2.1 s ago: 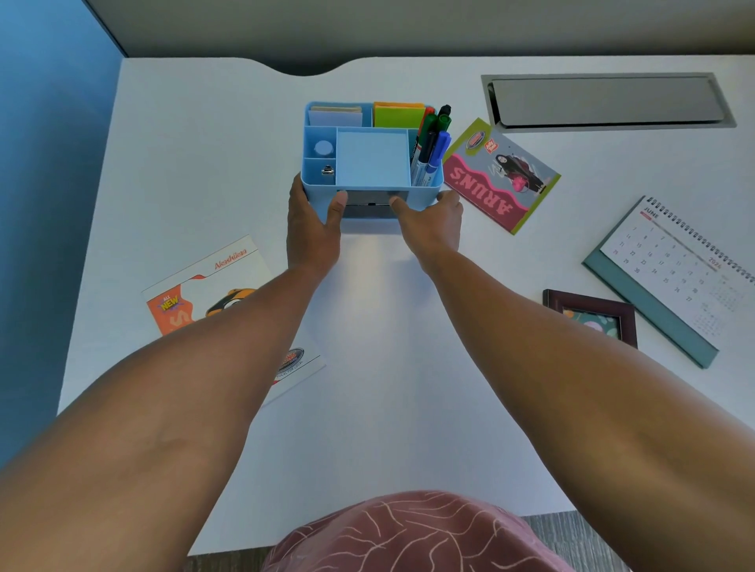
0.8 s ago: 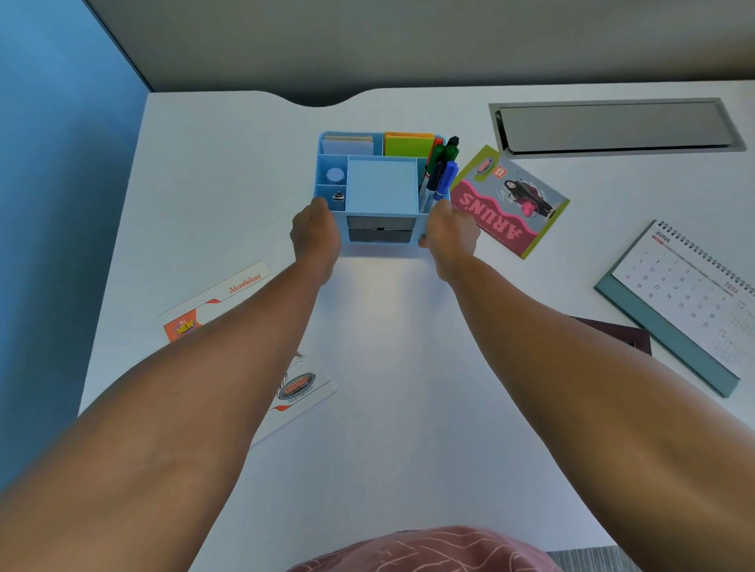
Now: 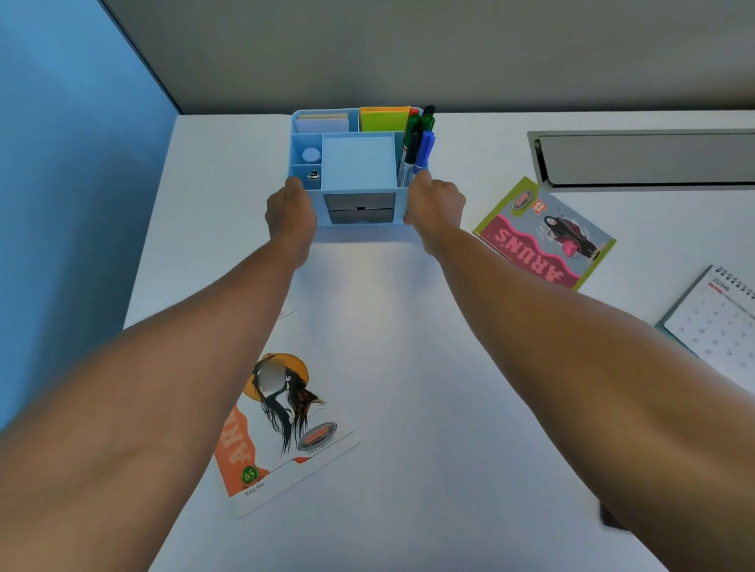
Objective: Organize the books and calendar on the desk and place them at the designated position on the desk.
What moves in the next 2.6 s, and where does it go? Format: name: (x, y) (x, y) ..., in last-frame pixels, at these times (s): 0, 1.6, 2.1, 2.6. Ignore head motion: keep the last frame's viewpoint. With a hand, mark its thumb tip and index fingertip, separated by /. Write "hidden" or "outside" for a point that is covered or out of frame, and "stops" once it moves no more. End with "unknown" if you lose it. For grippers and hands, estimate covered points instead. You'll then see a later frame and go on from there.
light blue desk organizer: (359, 167) (278, 148) (251, 153) (263, 150)
left hand: (293, 187)/(305, 193) (212, 163)/(223, 176) unknown
right hand: (425, 176)/(410, 195) (338, 150)/(333, 168) (309, 153)/(310, 169) (320, 150)/(320, 168)

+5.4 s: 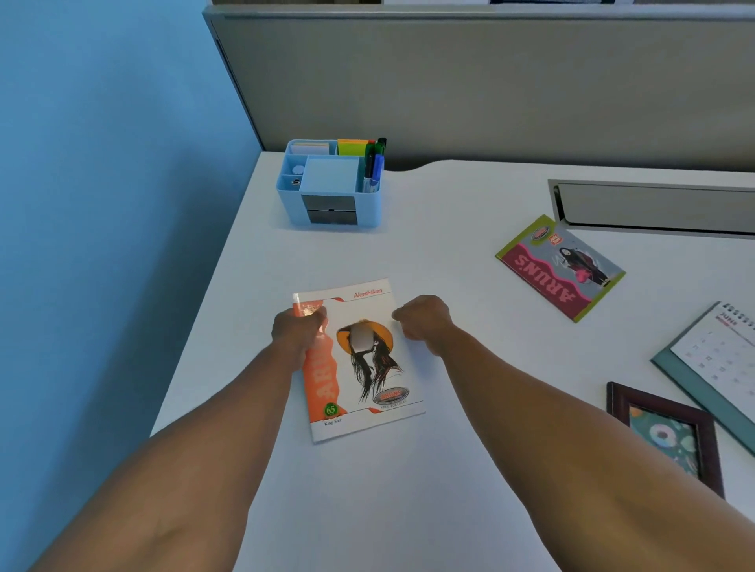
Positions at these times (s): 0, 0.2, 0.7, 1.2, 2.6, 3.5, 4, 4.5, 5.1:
white and orange notebook: (359, 357) (384, 345) (415, 334) (415, 333) (404, 332) (383, 329) (388, 335) (380, 330) (313, 317)
pink, grey and green notebook: (559, 268) (559, 268) (559, 266) (543, 278) (492, 293) (505, 278) (394, 305) (370, 306) (313, 295)
left hand: (324, 308)/(318, 318) (351, 297)/(347, 302) (380, 288)/(376, 284) (382, 292)/(378, 285) (374, 290)/(373, 284) (347, 281)/(344, 273) (361, 263)/(362, 280) (344, 281)/(345, 273) (277, 281)/(272, 272)
right hand: (402, 320)/(407, 317) (437, 306)/(442, 305) (509, 300)/(533, 280) (504, 282)/(512, 278) (531, 266)/(530, 285) (550, 262)/(540, 281) (430, 284)/(427, 296) (400, 293)/(420, 293) (352, 294)/(349, 290)

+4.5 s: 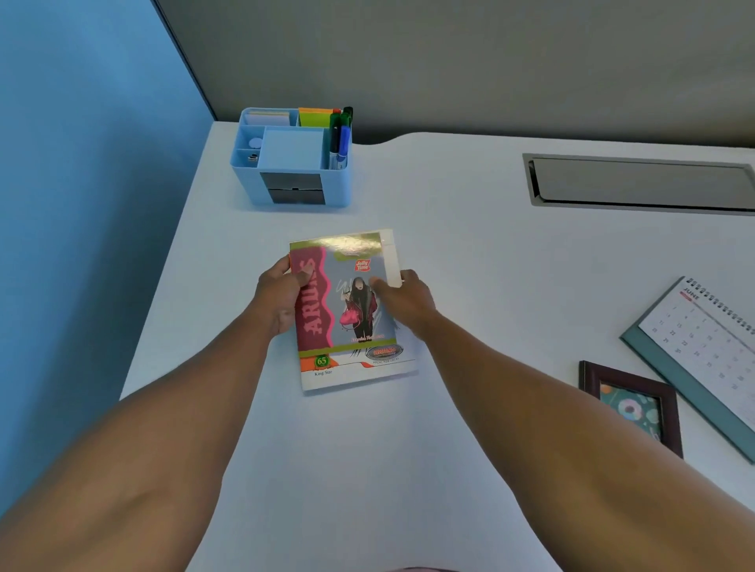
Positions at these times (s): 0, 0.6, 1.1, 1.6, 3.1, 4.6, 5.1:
white and orange notebook: (353, 318) (278, 308) (250, 323) (253, 321) (257, 316) (345, 287) (345, 289)
pink, grey and green notebook: (342, 292) (275, 284) (250, 304) (251, 309) (256, 300) (345, 271) (346, 275)
left hand: (312, 268)/(313, 259) (237, 270)/(232, 260) (218, 288)/(205, 276) (221, 295)/(205, 282) (225, 282)/(214, 274) (313, 279)/(300, 254) (315, 287)/(304, 265)
right hand: (373, 279)/(394, 277) (321, 281)/(318, 277) (310, 307)/(309, 305) (308, 309)/(309, 306) (315, 307)/(317, 299) (368, 260)/(391, 264) (367, 270)/(394, 275)

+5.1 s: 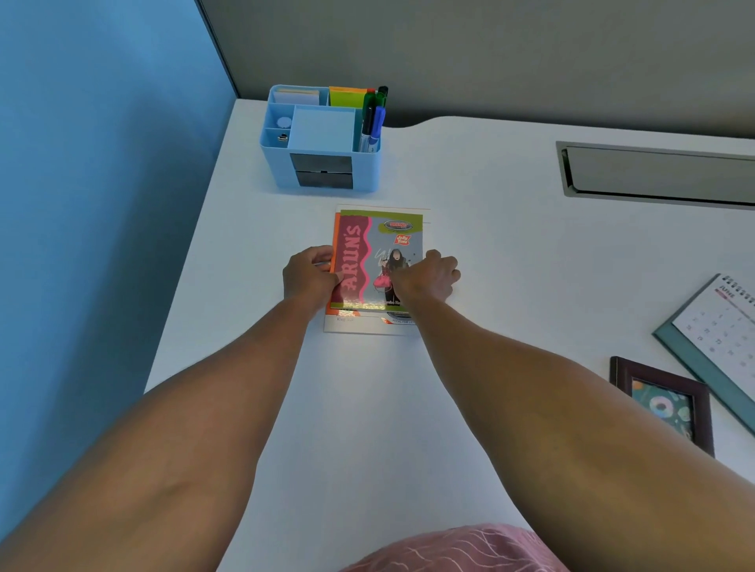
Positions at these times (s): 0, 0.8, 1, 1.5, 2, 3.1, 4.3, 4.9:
white and orange notebook: (376, 276) (377, 276) (377, 276) (377, 275) (373, 276) (488, 231) stops
spiral desk calendar: (715, 340) (715, 340) (715, 340) (715, 340) (715, 340) (715, 340) (696, 342) (691, 340)
left hand: (344, 273)/(332, 251) (344, 276)/(334, 248) (344, 276)/(334, 248) (343, 275)/(334, 248) (341, 275)/(330, 248) (461, 308)/(463, 294) (687, 345)/(655, 313) (698, 338)/(667, 327)
right hand: (397, 258)/(423, 263) (399, 267)/(417, 270) (401, 268)/(418, 268) (401, 267)/(420, 273) (401, 273)/(416, 277) (518, 314)/(528, 303) outside outside

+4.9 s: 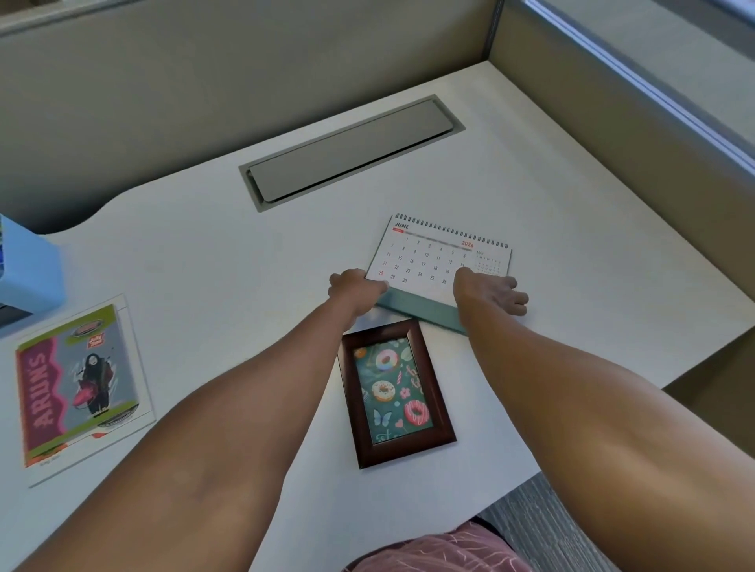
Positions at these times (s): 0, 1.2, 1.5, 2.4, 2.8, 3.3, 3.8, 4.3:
spiral desk calendar: (439, 270) (375, 206) (382, 198) (393, 188) stops
left hand: (386, 285)/(374, 284) (307, 133)/(314, 183) (316, 142)/(324, 173) (334, 127)/(352, 169) (321, 134)/(345, 173) (309, 139)/(343, 175) (295, 209)/(319, 243) (342, 308)/(328, 321)
right hand: (468, 281)/(496, 291) (463, 152)/(426, 193) (462, 149)/(428, 181) (472, 151)/(450, 185) (471, 155)/(449, 188) (473, 162)/(457, 194) (475, 205)/(467, 232) (396, 294)/(411, 302)

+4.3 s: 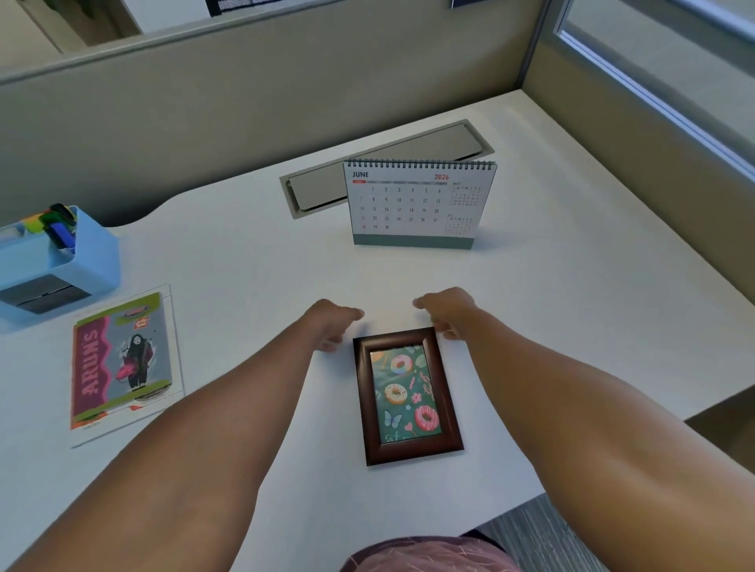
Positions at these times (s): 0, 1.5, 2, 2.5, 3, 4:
brown photo frame with donut picture: (406, 394) (398, 322) (403, 327) (478, 304) (564, 248) (562, 194)
left hand: (363, 312)/(348, 324) (350, 281)/(401, 313) (395, 305)/(404, 330) (475, 282)/(475, 296) (547, 229)/(540, 232) (537, 185)/(531, 182)
right hand: (415, 303)/(428, 312) (421, 286)/(419, 299) (412, 299)/(414, 299) (488, 294)/(485, 290) (580, 245)/(577, 236) (577, 197)/(587, 183)

